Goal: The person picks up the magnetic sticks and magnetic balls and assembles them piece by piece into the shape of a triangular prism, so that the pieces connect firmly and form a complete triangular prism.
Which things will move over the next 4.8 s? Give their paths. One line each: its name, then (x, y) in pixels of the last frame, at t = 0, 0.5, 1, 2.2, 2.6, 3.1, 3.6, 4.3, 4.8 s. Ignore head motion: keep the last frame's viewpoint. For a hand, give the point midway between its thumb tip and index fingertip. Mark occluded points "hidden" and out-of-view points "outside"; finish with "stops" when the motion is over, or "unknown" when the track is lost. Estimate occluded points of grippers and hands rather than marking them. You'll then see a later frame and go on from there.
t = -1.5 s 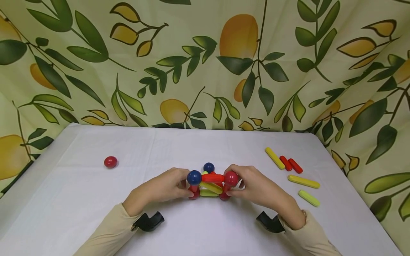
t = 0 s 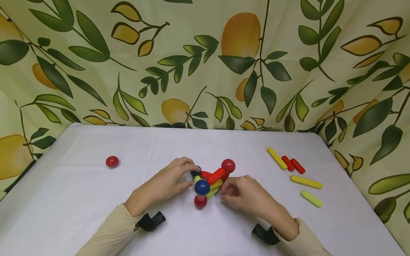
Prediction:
short red magnetic stick: (217, 176) (217, 176) (219, 172) (217, 162) (216, 160) (212, 163) (210, 163) stops
left hand: (198, 180) (196, 179) (193, 183) (200, 192) (202, 188) (201, 192) (201, 193) (197, 194) (191, 180)
right hand: (224, 199) (218, 201) (218, 200) (229, 186) (237, 178) (257, 167) (271, 163) (287, 165) (289, 166)

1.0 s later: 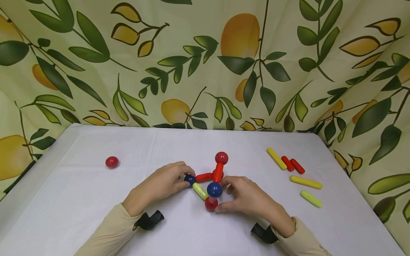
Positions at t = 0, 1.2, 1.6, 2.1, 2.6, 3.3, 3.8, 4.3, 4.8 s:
short red magnetic stick: (218, 172) (217, 162) (216, 160) (212, 163) (210, 164) (208, 163) stops
short red magnetic stick: (288, 164) (288, 164) (288, 164) hidden hidden (287, 162) (287, 162) (288, 159) (279, 159)
left hand: (193, 183) (200, 193) (202, 188) (201, 192) (200, 193) (196, 195) (191, 180) (193, 183) (193, 185)
right hand: (218, 201) (229, 187) (237, 178) (257, 167) (270, 163) (287, 165) (288, 166) (289, 162) (281, 161)

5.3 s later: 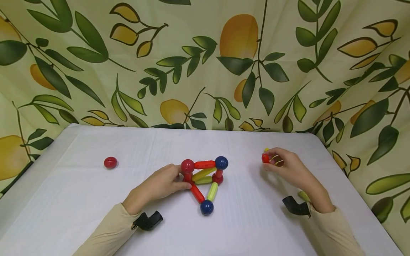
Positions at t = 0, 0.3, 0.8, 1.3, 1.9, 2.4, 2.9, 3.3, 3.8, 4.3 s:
short red magnetic stick: (266, 159) (254, 164) (236, 174) (221, 183) (209, 192) (206, 196) stops
left hand: (192, 186) (191, 184) (191, 182) (191, 182) (191, 182) (191, 182) (189, 182) (178, 172) (156, 158) (140, 154)
right hand: (267, 162) (255, 167) (235, 178) (220, 186) (208, 195) (205, 200) (205, 203) stops

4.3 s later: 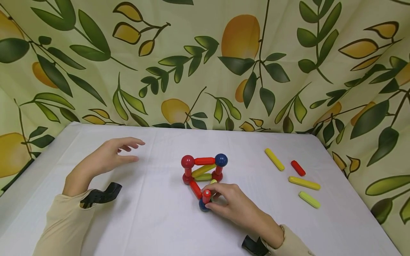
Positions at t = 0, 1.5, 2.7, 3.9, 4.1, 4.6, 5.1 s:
red magnetic ball: hidden (129, 159) (152, 148) (184, 170) (192, 177) (206, 188) (206, 189)
left hand: (141, 153) (133, 163) (155, 151) (189, 173) (198, 182) (210, 191) (208, 188)

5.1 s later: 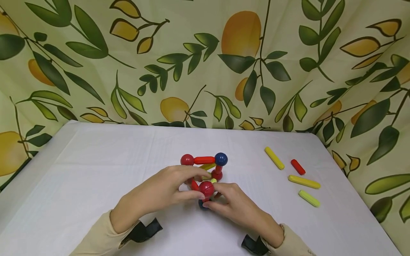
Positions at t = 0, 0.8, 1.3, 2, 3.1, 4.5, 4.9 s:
short red magnetic stick: hidden (206, 200) (211, 197) (220, 186) (214, 191) (207, 195) (203, 197)
red magnetic ball: (206, 189) (208, 191) (214, 188) (223, 177) (218, 183) (209, 187) (204, 189)
left hand: (207, 188) (185, 170) (187, 178) (191, 183) (190, 179) (207, 202) (204, 203)
right hand: (204, 202) (205, 204) (210, 203) (220, 192) (216, 196) (261, 160) (268, 161)

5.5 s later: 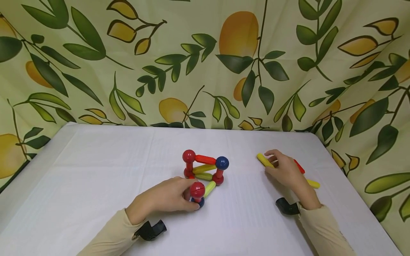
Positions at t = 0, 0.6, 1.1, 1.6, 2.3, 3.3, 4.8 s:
short red magnetic stick: (206, 159) (207, 157) (208, 157) (208, 157) (210, 159) (210, 160) (215, 158)
short red magnetic stick: (197, 199) (193, 193) (191, 192) (192, 192) (192, 193) (192, 195) (191, 186)
red magnetic ball: (197, 190) (191, 184) (190, 184) (190, 183) (190, 185) (191, 186) (191, 177)
long yellow magnetic stick: (266, 162) (250, 170) (238, 182) (224, 189) (210, 190) (206, 187) (205, 181)
left hand: (199, 205) (196, 200) (199, 200) (201, 198) (202, 201) (199, 204) (194, 196)
right hand: (269, 162) (251, 173) (238, 185) (225, 193) (213, 193) (209, 189) (208, 187)

